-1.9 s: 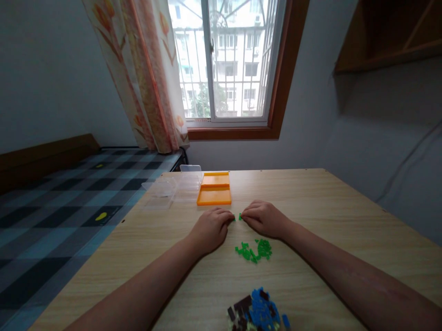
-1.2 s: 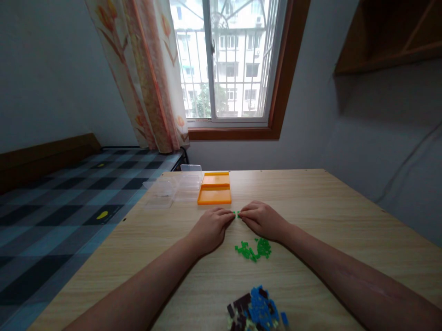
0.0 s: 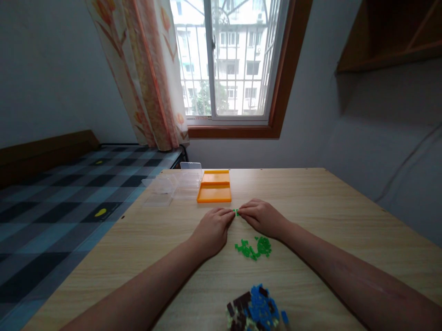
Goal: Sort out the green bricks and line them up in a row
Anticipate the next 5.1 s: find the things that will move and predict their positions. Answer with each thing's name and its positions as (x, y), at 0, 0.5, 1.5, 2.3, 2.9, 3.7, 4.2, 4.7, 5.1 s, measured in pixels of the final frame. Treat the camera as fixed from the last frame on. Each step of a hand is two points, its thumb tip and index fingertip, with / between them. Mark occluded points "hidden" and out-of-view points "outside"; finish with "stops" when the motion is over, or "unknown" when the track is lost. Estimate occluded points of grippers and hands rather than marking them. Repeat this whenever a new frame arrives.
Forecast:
right hand: (241, 216)/(237, 219) (242, 216)/(237, 218) (242, 216)/(236, 217) (246, 211)/(239, 211) (248, 209)/(241, 210) stops

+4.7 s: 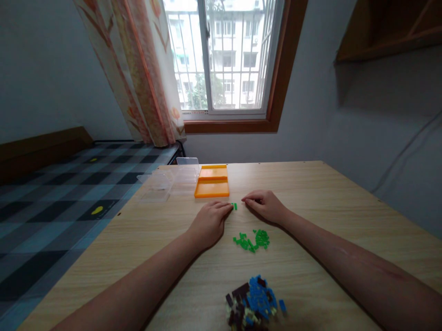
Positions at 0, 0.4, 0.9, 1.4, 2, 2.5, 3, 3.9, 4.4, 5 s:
left hand: (226, 214)/(237, 208) (228, 212)/(237, 209) (235, 233)/(225, 233) (239, 241)/(227, 234) (229, 241)/(227, 236) (228, 225)/(232, 223) (231, 224)/(232, 226) (232, 225)/(234, 227) (232, 226)/(235, 226) (229, 226)/(227, 228)
right hand: (246, 201)/(241, 203) (247, 202)/(242, 204) (249, 241)/(256, 234) (248, 228)/(253, 224) (249, 224)/(244, 223) (247, 228)/(242, 225) (249, 249)/(243, 247) (247, 241)/(240, 240) (253, 222)/(249, 222) (249, 213)/(245, 214)

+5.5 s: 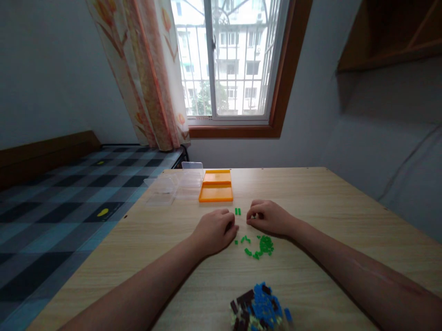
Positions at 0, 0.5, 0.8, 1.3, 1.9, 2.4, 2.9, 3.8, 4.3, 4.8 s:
short green brick: (249, 222) (245, 214) (246, 214) hidden hidden hidden hidden (246, 214) stops
left hand: (236, 226)/(230, 230) (229, 215)/(235, 210) (231, 216)/(239, 210) (229, 216)/(238, 211) (227, 217)/(238, 212) (229, 216)/(236, 211) (229, 215)/(236, 212) (224, 218)/(235, 219) (226, 223)/(236, 227) (226, 222)/(236, 227)
right hand: (249, 222)/(248, 223) (248, 211)/(240, 209) (247, 215)/(239, 213) (247, 215)/(239, 213) (248, 214)/(239, 213) (247, 215)/(239, 212) (247, 214)/(239, 212) (253, 213)/(245, 214) stops

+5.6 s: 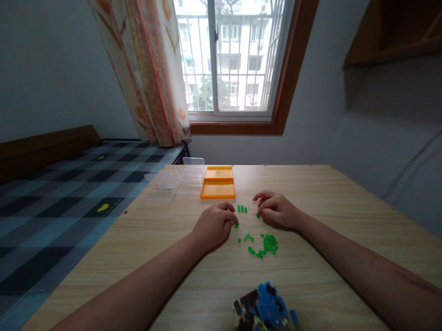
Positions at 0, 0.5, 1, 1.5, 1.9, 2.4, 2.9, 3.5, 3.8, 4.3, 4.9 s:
short green brick: (258, 217) (250, 210) stops
short green brick: (236, 225) (237, 224) (238, 224) (239, 224) (242, 223) (253, 210) stops
left hand: (229, 220)/(238, 226) (230, 220)/(239, 225) (230, 220)/(240, 225) (231, 221)/(239, 227) (229, 219)/(238, 225) (229, 219)/(237, 225) (230, 219)/(237, 226) (229, 219)/(237, 225) (229, 217)/(236, 223) (229, 217)/(236, 222) (238, 237)/(235, 234)
right hand: (262, 210)/(258, 218) (257, 210)/(249, 213) (257, 211)/(249, 212) (258, 213)/(249, 216) (254, 225)/(242, 226) (258, 211)/(255, 217) (259, 211)/(253, 214) (258, 211)/(253, 215) (258, 211)/(253, 215) (258, 211)/(252, 214) (252, 227)/(262, 230)

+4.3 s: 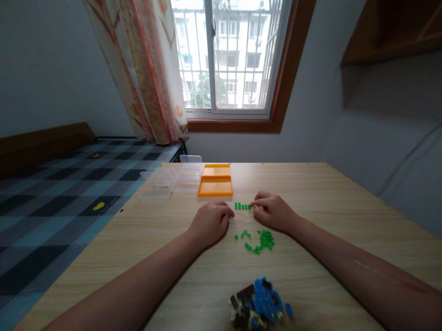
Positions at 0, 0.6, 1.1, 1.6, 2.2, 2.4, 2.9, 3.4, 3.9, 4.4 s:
left hand: (226, 215)/(233, 220) (235, 234)/(232, 232) (241, 237)/(230, 232) (241, 228)/(230, 233) (241, 224)/(230, 232) (241, 223)/(230, 232) (238, 229)/(233, 232) (244, 245)/(251, 245) (243, 231)/(247, 233) (240, 222)/(242, 224)
right hand: (255, 208)/(249, 211) (249, 224)/(258, 227) (267, 234)/(277, 230) (271, 245)/(277, 230) (278, 243)/(275, 232) (276, 236)/(273, 230) (273, 228)/(270, 225) (259, 220)/(256, 220) (254, 221)/(249, 222) (251, 222)/(248, 221)

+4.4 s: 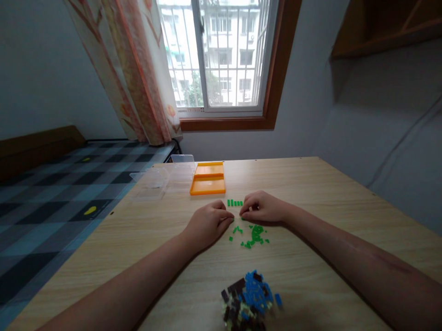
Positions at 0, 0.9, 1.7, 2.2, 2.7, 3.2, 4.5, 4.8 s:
tiny green brick: hidden hidden hidden hidden (261, 219) (251, 213) (246, 216) (246, 216)
right hand: (243, 218)/(240, 218) (243, 208)/(243, 213) (267, 239)/(257, 243) (276, 248)/(271, 256) (268, 221)/(259, 219) (264, 221)/(252, 209) (250, 216)/(245, 215) (249, 215)/(243, 214)

